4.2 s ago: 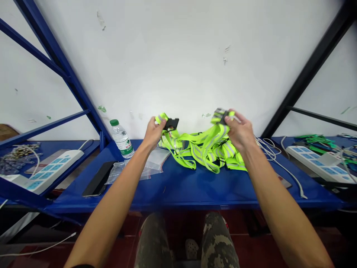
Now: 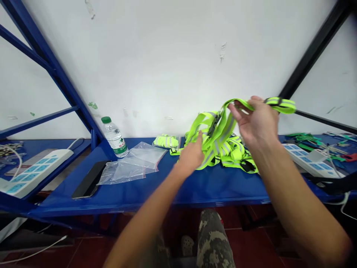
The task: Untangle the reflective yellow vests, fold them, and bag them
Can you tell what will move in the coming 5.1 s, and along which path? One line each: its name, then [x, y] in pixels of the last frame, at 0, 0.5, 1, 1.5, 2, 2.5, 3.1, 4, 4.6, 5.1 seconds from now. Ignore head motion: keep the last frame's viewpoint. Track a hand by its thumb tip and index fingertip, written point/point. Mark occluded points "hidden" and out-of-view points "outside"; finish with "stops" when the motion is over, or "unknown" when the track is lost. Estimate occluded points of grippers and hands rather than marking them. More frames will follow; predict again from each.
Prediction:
reflective yellow strap vest with black buckle: [215, 130] [198, 133] [194, 155] [195, 165] [194, 166] [190, 164] [187, 165] [187, 170] [191, 168] [189, 168]
left hand: [200, 152]/[201, 135] [169, 107]/[167, 112] [162, 162]/[164, 158] [190, 180]/[182, 165] [197, 180]/[197, 179] [186, 172]/[185, 169] [182, 177]/[179, 169] [157, 191]/[152, 195] [204, 188]/[204, 185] [199, 196]/[193, 181]
right hand: [245, 102]/[253, 99] [238, 105]/[241, 101] [222, 151]/[225, 150] [212, 175]/[218, 168] [217, 177]/[214, 173] [208, 178]/[203, 170] [195, 185]/[189, 178] [194, 194]/[186, 185] [205, 196]/[200, 194] [204, 193]/[201, 189]

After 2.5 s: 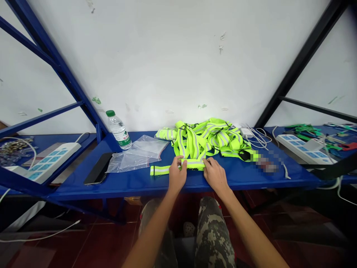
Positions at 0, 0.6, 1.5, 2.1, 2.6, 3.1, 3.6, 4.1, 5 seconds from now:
reflective yellow strap vest with black buckle: [190, 154] [187, 155] [187, 159] [191, 156] [189, 157] [189, 159] [188, 162] stops
left hand: [186, 161]/[185, 158] [182, 165]/[179, 158] [159, 177]/[155, 181] [203, 174]/[203, 172] [198, 181]/[192, 169] [191, 182]/[191, 175] [185, 191]/[189, 180] [187, 181]/[190, 173] [182, 168]/[187, 166]
right hand: [207, 166]/[202, 159] [195, 172]/[189, 166] [193, 180]/[186, 172] [204, 181]/[199, 179] [203, 178]/[200, 175] [201, 185]/[196, 177] [202, 189]/[194, 182] [202, 182]/[195, 174] [199, 172]/[193, 170]

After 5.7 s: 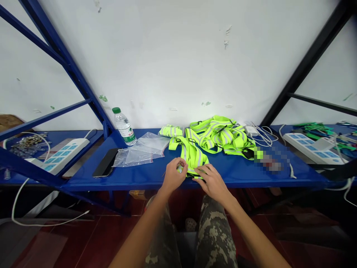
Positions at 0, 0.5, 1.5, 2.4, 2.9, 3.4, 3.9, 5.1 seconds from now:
reflective yellow strap vest with black buckle: [191, 158] [190, 156] [194, 159] [198, 158] [197, 164] [197, 163] [196, 163] [191, 159]
tangled pile of reflective yellow vests: [223, 136] [223, 136] [222, 134] [213, 135] stops
left hand: [186, 165]/[187, 165] [187, 161]/[187, 167] [187, 160]/[189, 158] [189, 159]/[195, 152] [188, 163]/[196, 157] [186, 163]/[193, 160] [191, 161]/[191, 158] [186, 154]/[188, 152]
right hand: [195, 179]/[192, 171] [195, 168]/[196, 171] [227, 146]/[235, 142] [206, 152]/[205, 147] [185, 149]/[188, 145] [195, 146]/[196, 141] [197, 184]/[193, 170] [193, 172]/[193, 163]

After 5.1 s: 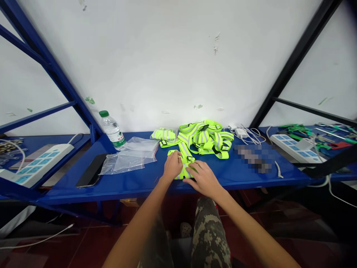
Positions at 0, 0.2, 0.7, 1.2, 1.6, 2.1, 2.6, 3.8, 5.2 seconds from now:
reflective yellow strap vest with black buckle: [184, 164] [185, 163] [183, 161] [185, 163] [184, 168] [184, 162] [185, 161] [182, 160] [179, 151]
clear plastic zip bag: hidden hidden hidden hidden hidden hidden hidden [140, 146] [157, 138]
left hand: [179, 158]/[181, 156] [181, 158]/[182, 157] [179, 154]/[182, 156] [176, 150]/[179, 148] [175, 154]/[176, 152] [180, 152]/[179, 153] [177, 147]/[177, 147] [172, 149]/[174, 149] [168, 145]/[168, 140]
right hand: [186, 177]/[186, 168] [187, 179]/[185, 169] [186, 168]/[185, 166] [184, 157]/[186, 164] [184, 173]/[184, 165] [189, 160]/[187, 158] [184, 155]/[185, 153] [176, 165]/[177, 160] [177, 153]/[177, 149]

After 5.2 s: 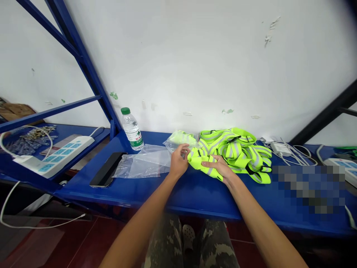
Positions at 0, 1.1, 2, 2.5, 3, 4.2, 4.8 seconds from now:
reflective yellow strap vest with black buckle: [204, 163] [205, 161] [205, 159] [204, 158] [206, 157] [193, 150] [196, 149]
clear plastic zip bag: [178, 143] [185, 142] [188, 144] [191, 144] [199, 146] [195, 151] [198, 151]
left hand: [190, 152]/[190, 146] [193, 154]/[196, 150] [193, 159]/[197, 153] [197, 157]/[199, 157] [203, 161]/[205, 159] [194, 163]/[198, 164] [205, 167]/[209, 162]
right hand: [202, 165]/[200, 159] [200, 160]/[207, 152] [204, 158]/[208, 152] [204, 156]/[211, 152] [205, 155]/[212, 155] [207, 157]/[207, 156] [213, 153]/[215, 151]

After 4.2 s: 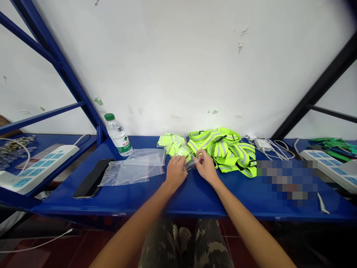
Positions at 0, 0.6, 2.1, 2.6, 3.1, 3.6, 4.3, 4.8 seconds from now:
left hand: [183, 165]/[186, 166] [192, 168]/[196, 163] [190, 142]/[189, 142] [192, 144]/[191, 144] [192, 145]/[192, 146] [194, 147]/[193, 148] stops
right hand: [194, 158]/[195, 157] [200, 154]/[202, 151] [195, 160]/[196, 163] [196, 159]/[197, 163] [196, 158]/[197, 163] stops

